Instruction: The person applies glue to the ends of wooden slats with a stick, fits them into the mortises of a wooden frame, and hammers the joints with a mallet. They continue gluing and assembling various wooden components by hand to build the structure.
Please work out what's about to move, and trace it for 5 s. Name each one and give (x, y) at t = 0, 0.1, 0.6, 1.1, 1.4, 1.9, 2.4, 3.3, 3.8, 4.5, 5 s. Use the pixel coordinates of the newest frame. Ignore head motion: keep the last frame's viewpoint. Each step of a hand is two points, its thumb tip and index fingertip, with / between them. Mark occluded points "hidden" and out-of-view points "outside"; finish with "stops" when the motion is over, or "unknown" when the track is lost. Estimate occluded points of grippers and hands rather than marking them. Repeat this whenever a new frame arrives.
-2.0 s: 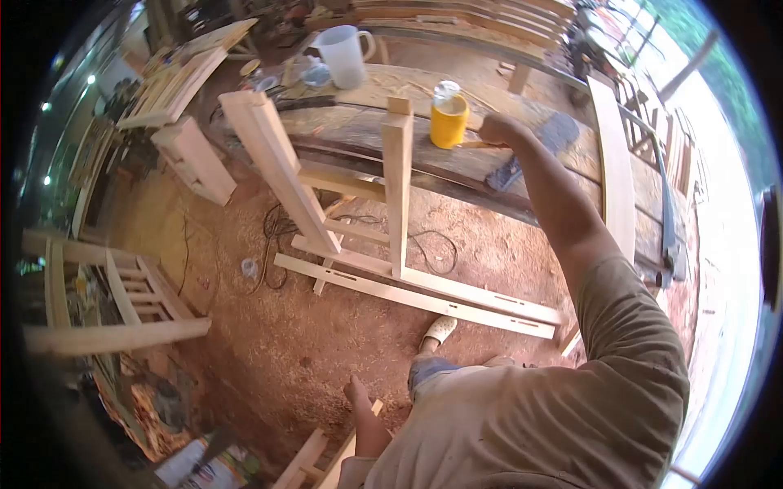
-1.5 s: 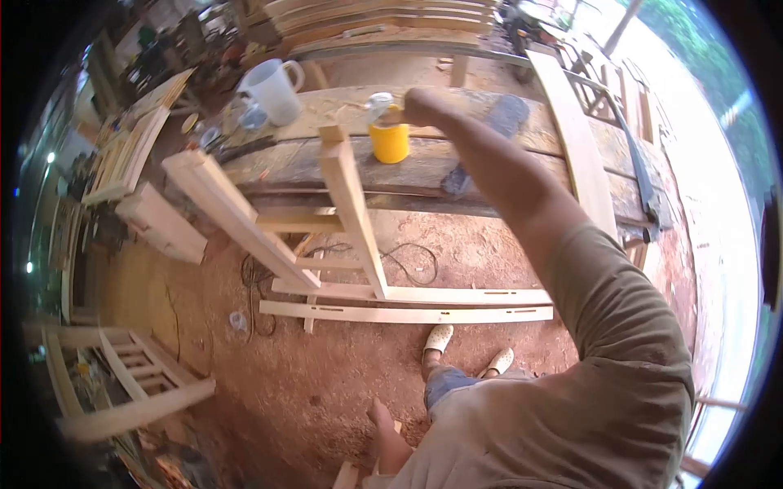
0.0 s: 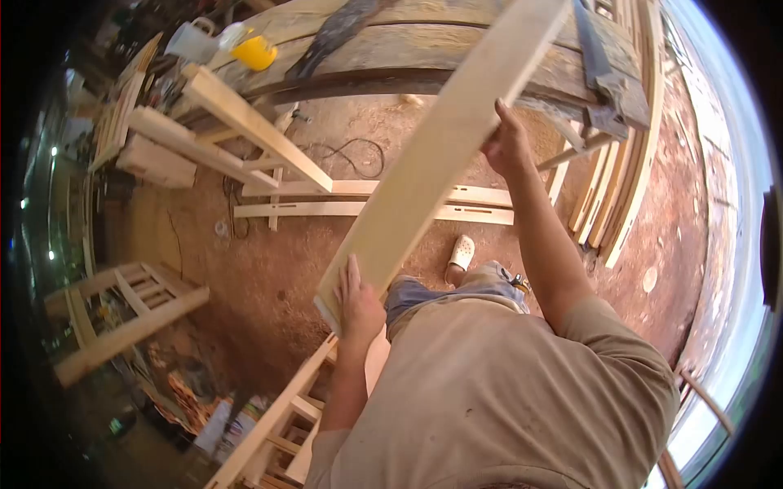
wide pale wooden slat: (443, 147) (427, 178) (367, 127) (442, 143) (467, 146) (483, 152) (489, 145) (398, 80) (413, 69) (413, 69) (444, 89)
dark wooden club mallet: (333, 34) (333, 34) (333, 34) (333, 34) (333, 34) (333, 34) (333, 34) (333, 34) (351, 18) outside (503, 22)
left hand: (370, 290)/(368, 276) (364, 308)/(358, 295) (366, 171)/(343, 139) (462, 142)/(465, 137) (477, 138)/(479, 134) (481, 146)/(482, 143) (481, 149)/(483, 145) (395, 85)/(396, 74) (331, 61)/(317, 50) (404, 176)/(404, 142) (436, 36)/(437, 30)
right hand: (496, 100)/(474, 104) (485, 113)/(469, 115) (502, 116)/(484, 91) (637, 102)/(644, 90) (604, 89)/(613, 81) (600, 101)/(598, 92) (597, 99)/(592, 89) (455, 33)/(467, 31) (496, 157)/(503, 162) (415, 117)/(444, 82) (507, 36)/(534, 18)

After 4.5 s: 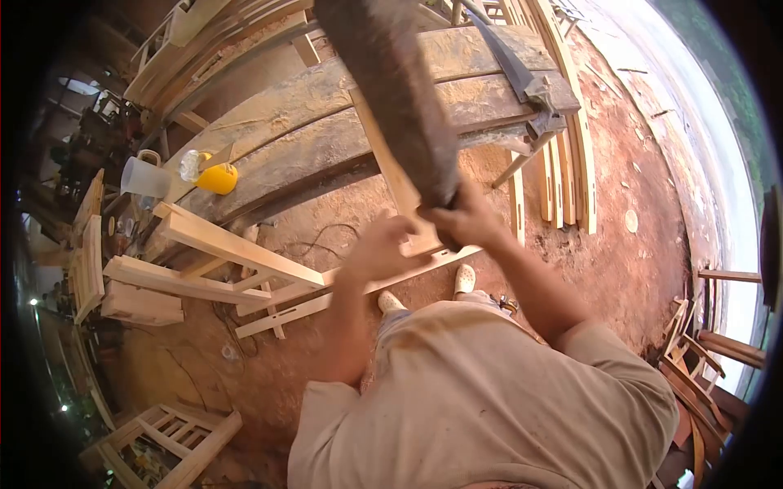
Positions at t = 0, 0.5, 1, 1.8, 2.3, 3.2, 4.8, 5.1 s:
wide pale wooden slat: (389, 165) (408, 161) (410, 159) (406, 164) stops
dark wooden club mallet: (398, 92) (471, 104) (504, 136) (497, 144) (480, 120) (439, 96) stops
left hand: (423, 258)/(410, 229) (391, 118)/(388, 111) (393, 116)/(388, 112) (387, 178)/(378, 184) (428, 411)/(433, 410) (503, 406)/(509, 404) (510, 384)/(511, 388) (545, 372)/(548, 368)
right hand: (422, 209)/(428, 166) (484, 122)/(492, 90) (460, 102)/(471, 73) (514, 196)/(509, 182) (487, 142)/(487, 153) (536, 257)/(545, 262) (524, 107)/(513, 108) (515, 115)/(520, 103)

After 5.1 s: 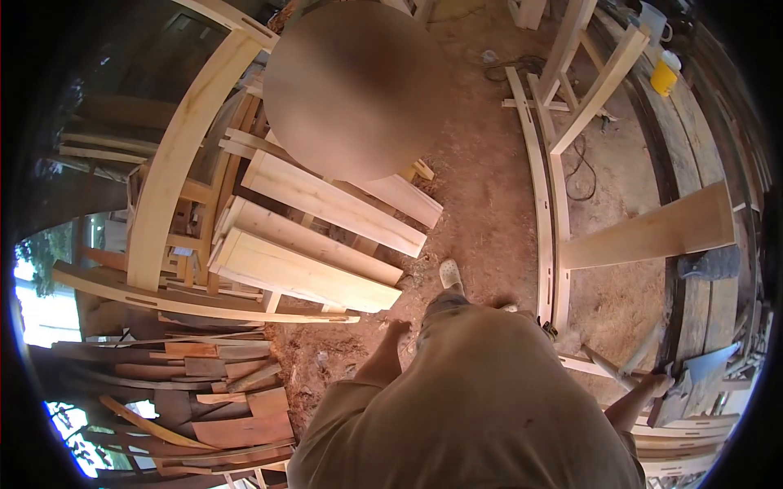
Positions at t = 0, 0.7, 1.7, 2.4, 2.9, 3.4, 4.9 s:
left hand: (411, 317)/(412, 323) (407, 246)/(405, 248) (403, 186)/(407, 196) (406, 132)/(403, 138) (396, 118)/(394, 123) (370, 104)/(375, 111) (375, 68)/(375, 67)
right hand: (662, 363)/(669, 372) (534, 385)/(528, 388) (553, 263)/(551, 268) (496, 39)/(497, 44) (473, 39)/(474, 41) (369, 21)/(370, 22) (280, 56)/(281, 62)

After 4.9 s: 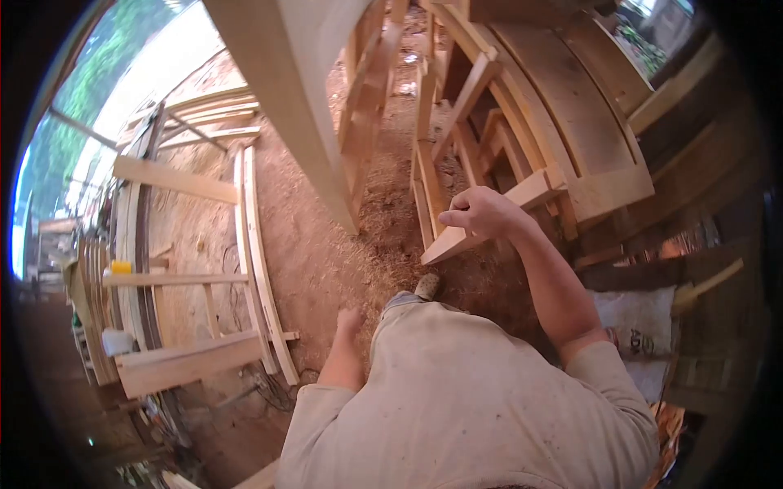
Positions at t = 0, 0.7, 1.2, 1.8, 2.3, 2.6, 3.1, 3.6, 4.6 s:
left hand: (361, 306)/(364, 308) (364, 326)/(363, 329) (365, 318)/(365, 321) (393, 379)/(395, 368) (389, 386)/(393, 366) (378, 383)/(379, 375) (378, 381)/(378, 371) (368, 373)/(370, 372) (377, 379)/(377, 375)
right hand: (446, 217)/(461, 221) (424, 206)/(424, 208) (433, 205)/(432, 206) (452, 182)/(453, 189) (436, 212)/(446, 193) (432, 225)/(442, 212) (413, 239)/(417, 224) (391, 240)/(392, 228) (385, 239)/(387, 224)

